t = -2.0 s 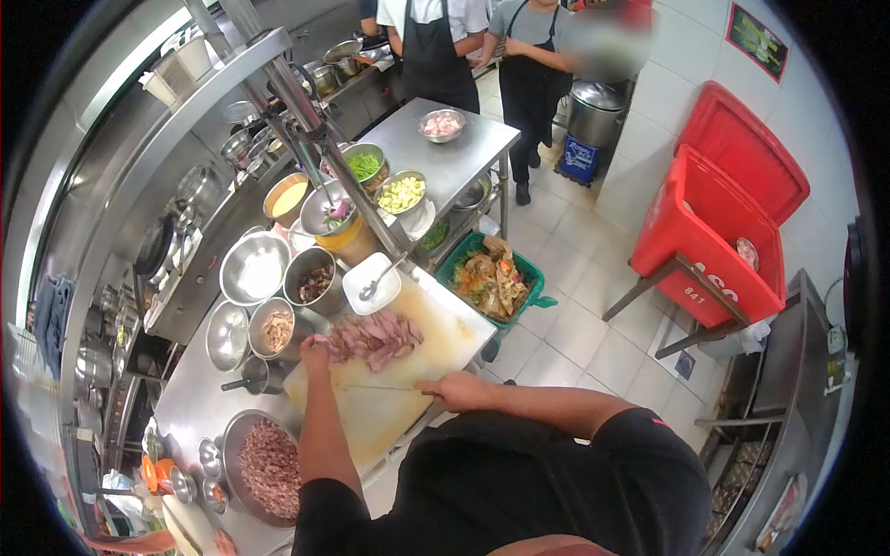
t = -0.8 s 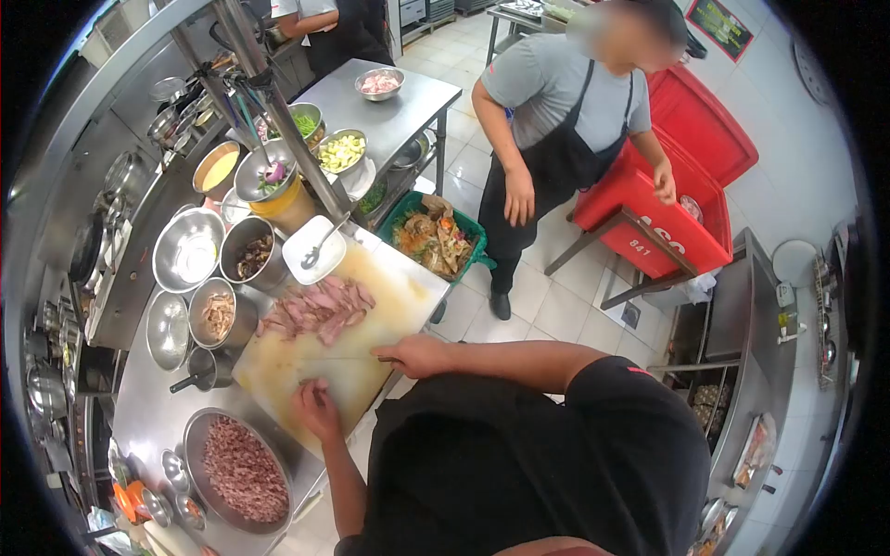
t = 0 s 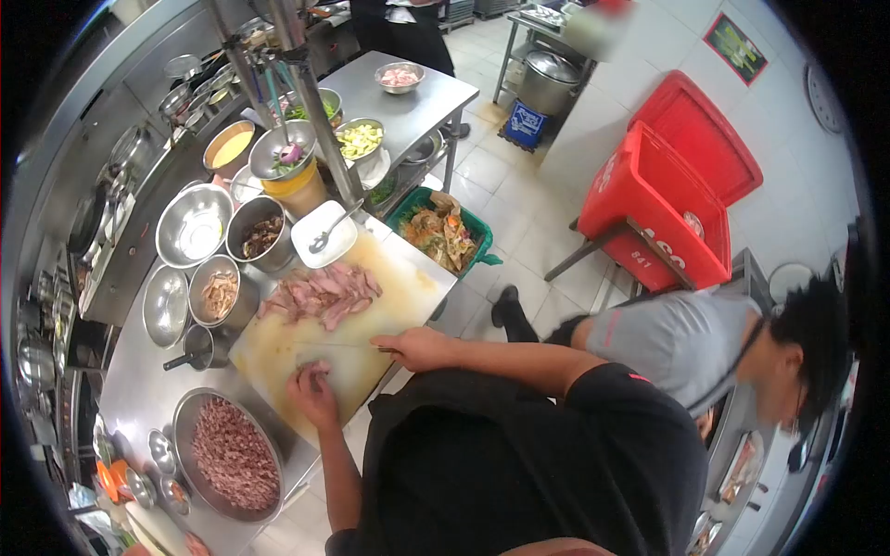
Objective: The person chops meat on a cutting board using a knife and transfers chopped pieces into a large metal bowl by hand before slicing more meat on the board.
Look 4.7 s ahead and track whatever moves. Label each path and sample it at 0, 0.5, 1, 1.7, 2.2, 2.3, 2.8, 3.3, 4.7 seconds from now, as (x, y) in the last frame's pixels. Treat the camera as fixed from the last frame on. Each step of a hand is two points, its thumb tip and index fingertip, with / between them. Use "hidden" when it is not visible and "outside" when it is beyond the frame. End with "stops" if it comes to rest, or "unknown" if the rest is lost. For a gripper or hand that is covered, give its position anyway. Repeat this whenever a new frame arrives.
chef's knife: (342, 346) (343, 347) (325, 363) (302, 376) (300, 374) (304, 375) (302, 369) (295, 377) (339, 336)
left hand: (317, 377)/(311, 367) (317, 376)/(310, 370) (311, 380)/(305, 375) (311, 377)/(306, 373) (310, 376)/(306, 373) (310, 377)/(306, 374) (308, 378)/(305, 375) (310, 377)/(307, 375) (272, 321)/(262, 303)
right hand: (397, 357)/(375, 344) (394, 358)/(372, 342) (383, 371)/(353, 358) (355, 371)/(324, 364) (356, 371)/(323, 365) (361, 372)/(326, 366) (349, 370)/(317, 362) (350, 378)/(319, 370) (397, 353)/(363, 335)

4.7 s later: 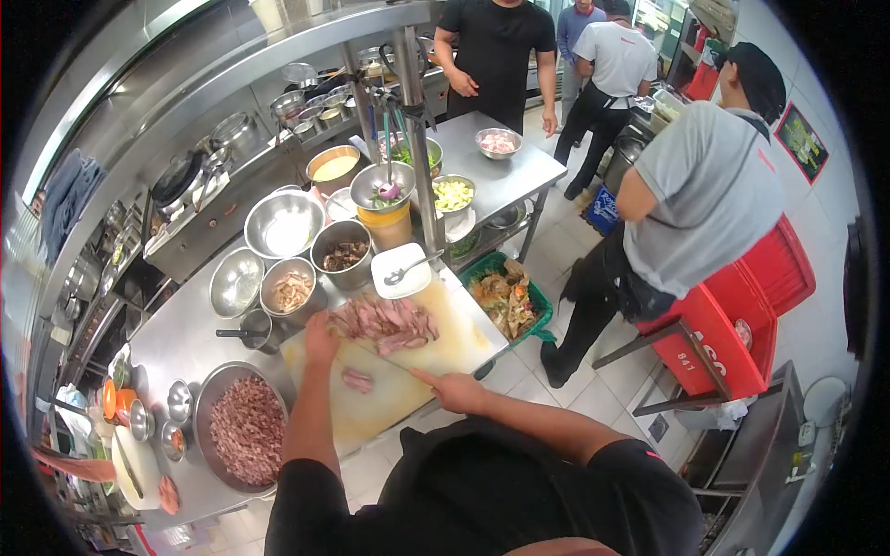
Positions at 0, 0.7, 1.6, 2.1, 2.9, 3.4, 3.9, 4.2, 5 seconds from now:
chef's knife: (389, 361) (394, 362) (358, 399) (338, 409) (343, 400) (379, 396) (404, 388) (398, 376) (369, 375)
piece of cooked meat: (357, 379) (357, 379) (357, 379) (357, 379) (357, 379) (357, 391) (365, 381) (387, 386) (388, 380)
piece of cooked meat: (331, 321) (314, 333) (349, 414) (352, 411) (350, 408) (350, 404) hidden hidden hidden
left hand: (331, 331)/(328, 312) (319, 334)/(318, 326) (349, 421)/(350, 414) (349, 420)/(348, 415) (348, 416)/(345, 413) (344, 406)/(345, 403) (368, 381)/(361, 384) (390, 389)/(380, 381) (382, 386)/(379, 383)
right hand: (436, 392)/(411, 367) (437, 389)/(417, 368) (409, 411)/(380, 395) (391, 419)/(364, 404) (390, 410)/(364, 394) (424, 412)/(400, 391) (450, 408)/(428, 385) (442, 400)/(423, 378) (417, 392)/(395, 376)

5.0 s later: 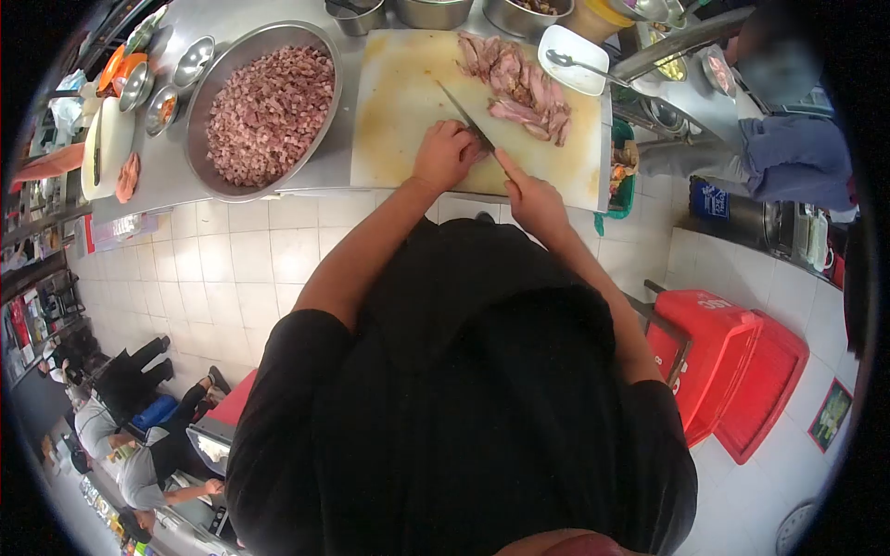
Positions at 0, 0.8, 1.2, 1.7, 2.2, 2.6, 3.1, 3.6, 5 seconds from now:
chef's knife: (471, 124) (476, 139) (466, 122) (466, 134) (471, 148) (463, 131) (454, 133) (456, 146) (441, 116)
piece of cooked meat: (477, 143) (468, 141) (470, 147) (471, 141) (469, 142) (470, 147) (470, 142) (466, 141) (425, 150)
left hand: (472, 146)/(472, 140) (470, 148)/(469, 142) (467, 145)/(466, 138) (464, 147)/(462, 145) (458, 148)/(456, 145) (455, 146)/(455, 144) (453, 147)/(452, 144) (448, 159)/(450, 156) (436, 164)/(434, 159)
right hand: (509, 182)/(501, 147) (515, 198)/(504, 159) (499, 173)/(490, 136) (502, 197)/(495, 160) (512, 205)/(499, 166) (496, 186)/(488, 145) (486, 182)/(477, 146) (490, 202)/(482, 163) (470, 173)/(464, 131)

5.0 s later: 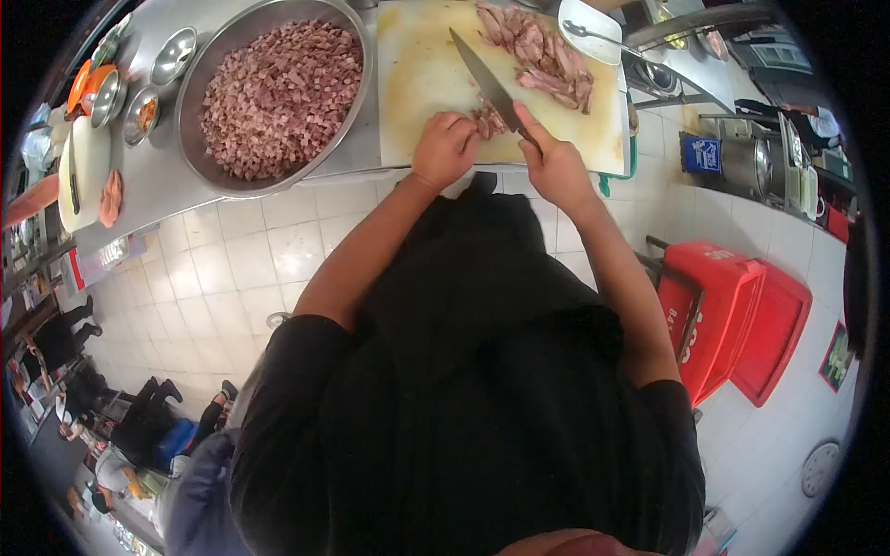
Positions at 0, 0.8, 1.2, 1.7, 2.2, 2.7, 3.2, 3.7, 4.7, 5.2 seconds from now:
chef's knife: (489, 86) (467, 98) (477, 90) (466, 85) (452, 100) (448, 101) (468, 75) (483, 62) (558, 148) (499, 144)
piece of cooked meat: (488, 121) (498, 99) (492, 109) (492, 103) (486, 109) (486, 109) (486, 109) (486, 109) (490, 111) (506, 106)
left hand: (477, 136)/(476, 131) (479, 134)/(479, 127) (474, 133)/(477, 123) (468, 135)/(469, 131) (462, 135)/(466, 129) (428, 119)/(431, 110) (425, 121)/(427, 111) (428, 123)/(427, 114) (470, 123)/(456, 97) (513, 112)/(502, 85)
right hand: (523, 144)/(517, 102) (512, 154)/(498, 118) (519, 140)/(505, 100) (508, 151)/(501, 111) (498, 160)/(486, 122) (492, 159)/(481, 121) (491, 133)/(496, 94) (505, 123)/(509, 82) (572, 199)/(577, 173) (508, 184)/(516, 156)

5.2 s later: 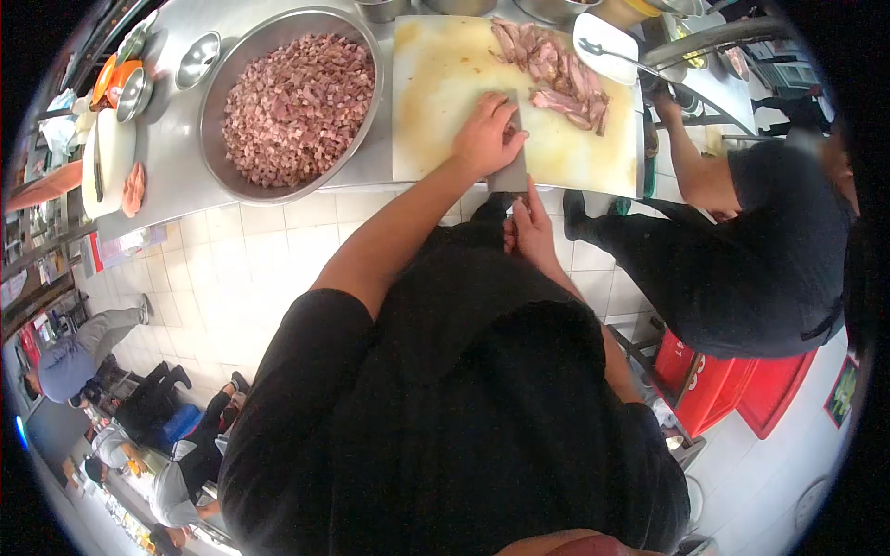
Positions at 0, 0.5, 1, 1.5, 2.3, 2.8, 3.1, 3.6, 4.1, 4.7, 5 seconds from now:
chef's knife: (509, 164) (464, 140) (386, 50) (519, 120) (552, 120) (550, 120) (535, 118) (486, 130) (468, 112) (480, 118) (537, 115)
piece of cooked meat: (509, 129) (439, 97) hidden hidden hidden hidden hidden hidden hidden hidden hidden
strip of cooked meat: hidden hidden hidden hidden (505, 42) (479, 87) (483, 134) (477, 131) (479, 130) (470, 136) (485, 127)
left hand: (523, 133)/(513, 104) (456, 84)/(452, 68) (236, 77)/(233, 69) (296, 23)/(290, 9) (503, 43)/(514, 34) (493, 86)/(495, 81) (474, 146)/(481, 135) (468, 140)/(471, 134) (469, 133)/(471, 129) (471, 134)/(471, 130) (476, 128)/(477, 124)
right hand: (515, 204)/(526, 176) (467, 182)/(473, 136) (429, 128)/(433, 70) (532, 179)/(546, 143) (565, 179)/(578, 147) (566, 177)/(574, 144) (562, 177)/(565, 141) (543, 190)/(526, 154) (526, 171)/(509, 136) (528, 173)/(513, 133) (566, 178)/(564, 142)

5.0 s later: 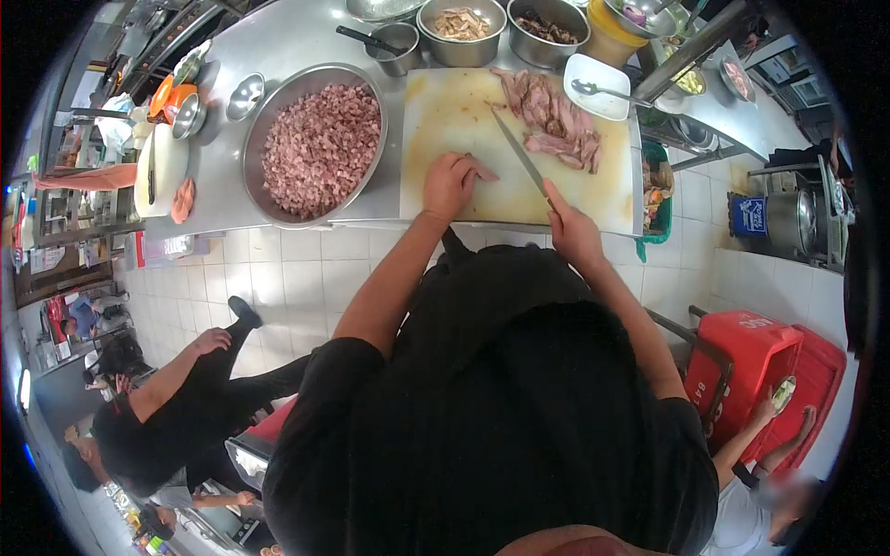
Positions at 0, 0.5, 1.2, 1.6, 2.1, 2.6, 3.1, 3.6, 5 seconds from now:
chef's knife: (523, 157) (542, 155) (547, 152) (545, 155) (541, 154) (492, 169) (459, 162) (464, 168) (532, 167)
small strip of cooked meat: hidden (495, 105) (480, 155) (483, 160) (483, 160) (483, 160) (483, 160) (483, 160) (493, 165)
left hand: (471, 172)/(472, 167) (494, 115)/(498, 105) (487, 125)/(489, 122) (496, 82)/(509, 73) (465, 95)/(472, 77) (436, 170)/(447, 161) (456, 189)/(464, 179) (457, 188)/(461, 179) (476, 177)/(488, 162)
right hand: (551, 215)/(548, 180) (558, 214)/(566, 178) (563, 212)/(570, 176) (562, 213)/(569, 179) (560, 207)/(564, 174) (533, 213)/(522, 180) (516, 208)/(498, 173) (515, 218)/(498, 184) (557, 219)/(559, 183)

